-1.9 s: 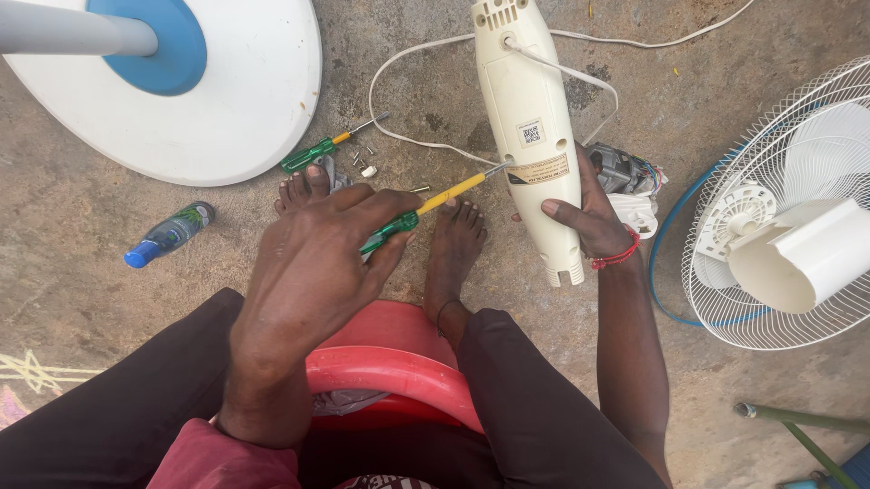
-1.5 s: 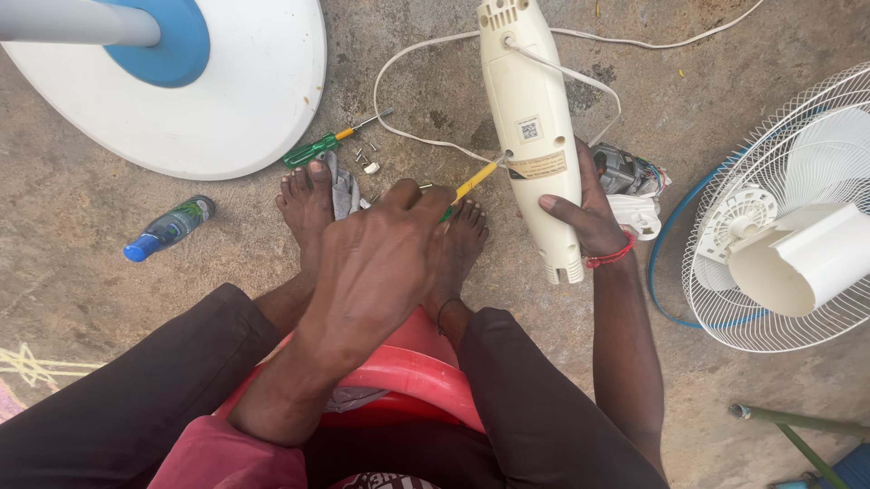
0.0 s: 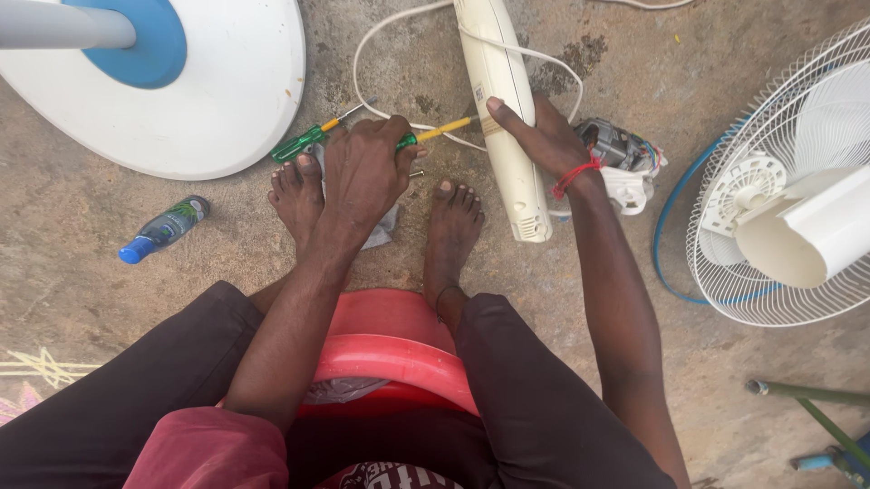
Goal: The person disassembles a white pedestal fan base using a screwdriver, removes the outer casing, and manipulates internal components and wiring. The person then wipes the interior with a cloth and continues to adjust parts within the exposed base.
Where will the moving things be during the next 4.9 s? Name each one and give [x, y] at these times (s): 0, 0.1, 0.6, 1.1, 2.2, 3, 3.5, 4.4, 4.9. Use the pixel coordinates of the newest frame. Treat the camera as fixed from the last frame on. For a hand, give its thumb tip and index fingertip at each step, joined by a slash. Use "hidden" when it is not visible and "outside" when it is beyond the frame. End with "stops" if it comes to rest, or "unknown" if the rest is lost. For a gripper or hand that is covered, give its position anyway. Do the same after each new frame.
large green-handled screwdriver with yellow shaft: [416, 139] [415, 133] [412, 131] [412, 135] [408, 149] [424, 190] [442, 169] [429, 162] [422, 157]
white casing half with QR label: [503, 106] [506, 107] [506, 114] [505, 116] [502, 116] [536, 108] [515, 112] stops
white power cord: [394, 18] [392, 16] [368, 30] [379, 25] [389, 16] [381, 19] [378, 20] [395, 17] [391, 18]
left hand: [418, 147]/[400, 144] [415, 142]/[401, 140] [407, 145]/[394, 128] [418, 140]/[400, 136] [416, 157]/[406, 147] [411, 224]/[416, 195] [448, 205]/[423, 192] [424, 174]/[417, 155] [426, 161]/[407, 159]
right hand: [493, 104]/[508, 100] [493, 112]/[506, 103] [495, 120]/[514, 106] [493, 126]/[509, 107] [507, 134]/[495, 119] [578, 131]/[502, 106] [544, 134]/[499, 122] [518, 132]/[503, 119] [525, 129]/[504, 116]

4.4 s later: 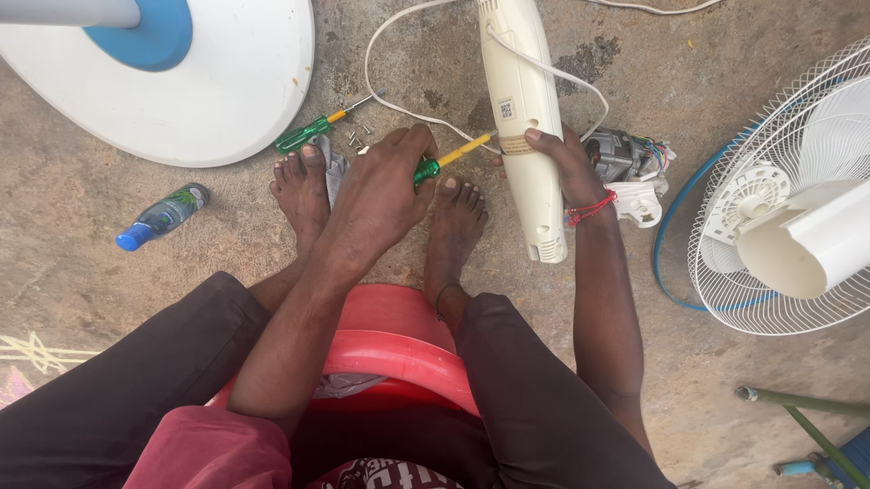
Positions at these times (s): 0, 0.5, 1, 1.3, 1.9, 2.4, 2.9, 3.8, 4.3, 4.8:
large green-handled screwdriver with yellow shaft: [439, 163] [432, 157] [431, 153] [435, 163] [436, 158] [441, 162] [480, 162] [583, 163] [514, 116] [483, 125]
white casing half with QR label: [525, 115] [528, 114] [525, 117] [521, 119] [529, 113] [534, 114] [559, 113] [590, 107] [575, 113] [568, 117]
white power cord: [408, 9] [404, 11] [407, 12] [407, 8] [405, 9] [398, 9] [371, 24] [395, 19] [421, 10] [430, 4]
left hand: [434, 175]/[427, 155] [436, 161]/[416, 158] [436, 163]/[415, 156] [449, 190]/[419, 156] [444, 163]/[432, 158] [438, 184]/[443, 148] [501, 183]/[501, 138] [578, 175]/[647, 175] [477, 130]/[482, 108] [431, 144]/[450, 119]
right hand: [530, 134]/[513, 119] [537, 132]/[515, 116] [530, 135]/[513, 120] [526, 141]/[512, 126] [534, 134]/[520, 118] [552, 133]/[517, 118] [594, 137]/[545, 106] [621, 144]/[590, 131] [585, 129]/[549, 107] [570, 136]/[554, 117]

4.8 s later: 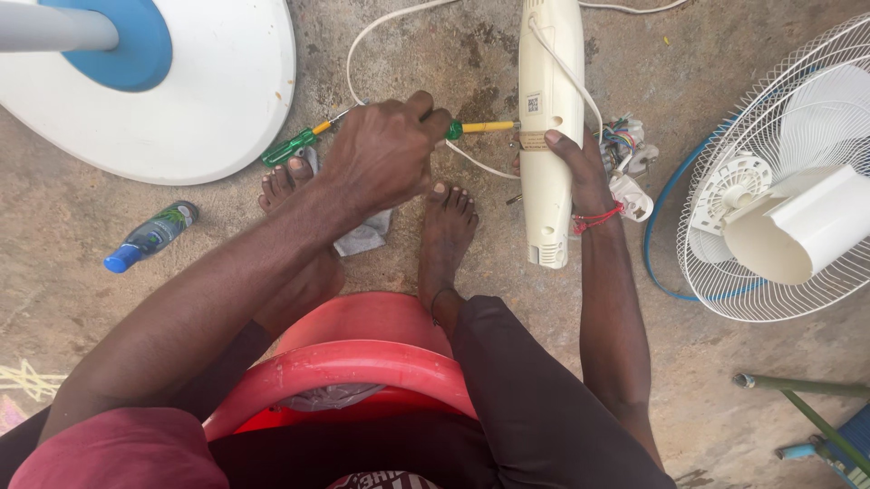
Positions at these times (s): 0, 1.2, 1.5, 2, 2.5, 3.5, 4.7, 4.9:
large green-handled screwdriver with yellow shaft: [464, 128] [441, 122] [439, 100] [444, 107] [442, 97] [446, 123] [399, 131] [403, 141]
white casing half with QR label: [548, 115] [551, 93] [554, 88] [555, 83] [550, 90] [540, 99] [527, 102] [523, 102]
white casing half with switch block: hidden [587, 87] [589, 82] [587, 66] [585, 78] [574, 78] [562, 87] [557, 88]
left hand: [413, 149]/[431, 123] [437, 144]/[434, 119] [440, 112]/[424, 100] [456, 119]/[423, 104] [448, 107]/[425, 98] [447, 122]/[437, 125] [468, 116]/[473, 108] [469, 125]/[482, 104]
right hand: [550, 134]/[535, 116] [546, 122]/[551, 80] [542, 116]/[555, 75] [548, 107]/[555, 79] [578, 97]/[552, 84] [579, 102]/[534, 101] [566, 98]/[526, 98] [559, 100]/[522, 95]

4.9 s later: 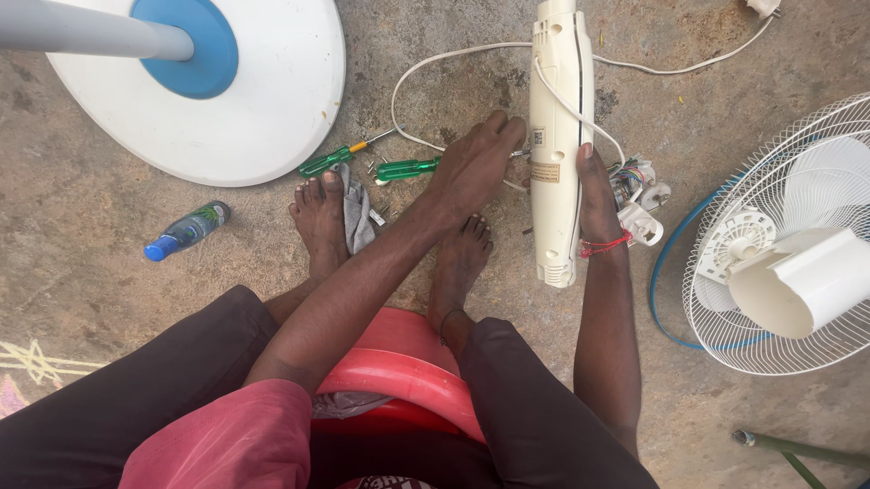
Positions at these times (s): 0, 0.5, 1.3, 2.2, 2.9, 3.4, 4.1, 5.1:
large green-handled screwdriver with yellow shaft: [438, 166] [438, 167] [437, 177] [392, 178] [396, 136] [413, 102] [337, 160] [495, 187]
white casing half with QR label: [555, 143] [550, 144] [545, 151] [534, 146] [598, 159] [604, 167] [606, 162] [538, 152]
white casing half with switch block: [587, 133] [581, 135] [576, 140] [559, 140] hidden hidden hidden [573, 146]
left hand: [501, 158]/[516, 140] [495, 158]/[515, 144] [493, 163]/[510, 149] [440, 152]/[456, 120] [462, 99]/[450, 68] [458, 60]/[455, 43] [391, 169]/[389, 166] [563, 160]/[537, 119]
right hand: [589, 144]/[553, 135] [579, 143]/[547, 137] [580, 147]/[535, 149] [547, 158]/[556, 149] [653, 166]/[572, 147] [659, 174]/[588, 144] [659, 161]/[579, 142] [572, 161]/[563, 138]

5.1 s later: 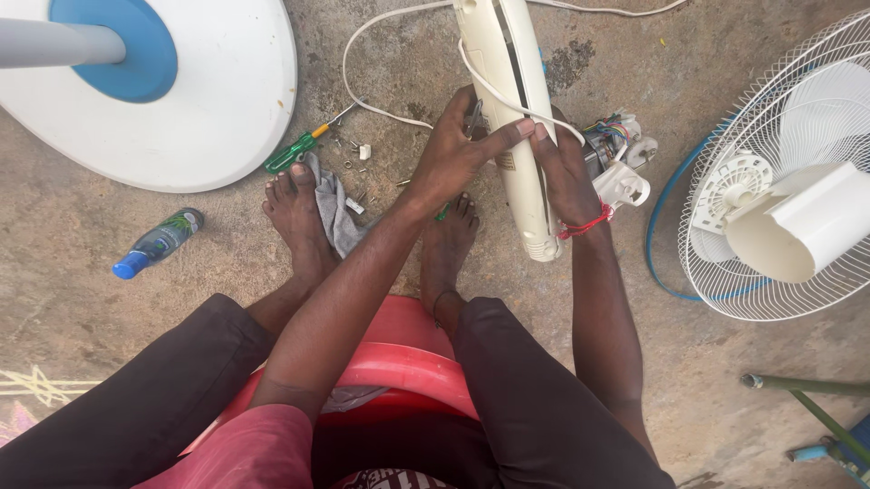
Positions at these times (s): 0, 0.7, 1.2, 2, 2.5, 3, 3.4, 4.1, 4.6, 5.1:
large green-handled screwdriver with yellow shaft: [459, 166] [426, 204] [395, 185] [386, 181] [385, 182] [371, 173] [360, 179] [384, 181] [406, 179] [397, 189]
white casing half with QR label: [500, 122] [464, 138] [402, 137] [393, 127] [400, 130] [393, 130] [381, 129] [396, 127] [411, 134] [410, 135]
white casing half with switch block: [536, 111] [521, 110] [443, 98] [444, 93] [444, 96] [444, 96] [429, 92] [439, 70] [428, 79] [428, 79]
white power cord: [415, 8] [485, 109] [457, 120] [452, 142] [443, 98] [433, 60] [419, 69] [464, 75] [479, 19] [479, 19]
fan motor with white bracket: [614, 158] [621, 147] [588, 131] [583, 127] [583, 127] [583, 127] [583, 127] [552, 158] [575, 136] [575, 136]
left hand: [524, 129]/[495, 87] [467, 131]/[442, 83] [386, 144]/[396, 132] [378, 152]/[374, 134] [372, 127]/[371, 116] [350, 106]/[363, 99] [340, 122]/[352, 119] [386, 147]/[381, 141] [385, 141]/[385, 133] [384, 158]/[368, 140]
right hand: [536, 128]/[526, 104] [518, 114]/[520, 91] [467, 171]/[484, 112] [545, 159]/[553, 125] [536, 218]/[553, 135] [542, 172]/[558, 161] [537, 156]/[544, 134] [571, 94]/[577, 88] [553, 86]/[556, 91] [541, 110]/[563, 81]

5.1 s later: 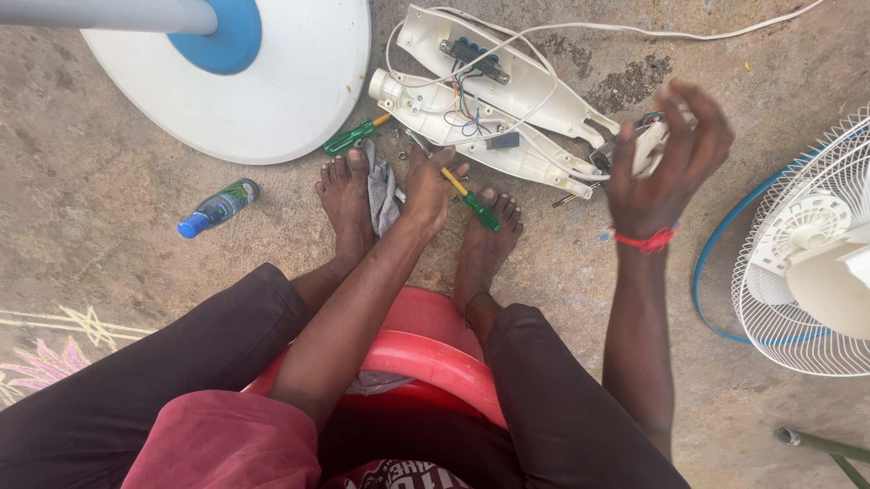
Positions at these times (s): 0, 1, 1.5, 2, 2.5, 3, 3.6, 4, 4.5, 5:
white casing half with switch block: [506, 76] [506, 76] [506, 76] [506, 76] [497, 74] [506, 62] [526, 63] [537, 57] [523, 55] [503, 64]
white power cord: [571, 24] [571, 24] [571, 24] [571, 24] [579, 16] outside outside outside outside outside
right hand: [627, 123]/[656, 96] [532, 198]/[530, 172] [536, 205]/[524, 167] [538, 199]/[516, 166] [537, 199]/[515, 169] [536, 195]/[517, 166] [532, 195]/[520, 163] [529, 194]/[519, 164] [535, 192]/[520, 165] [545, 187]/[524, 167]

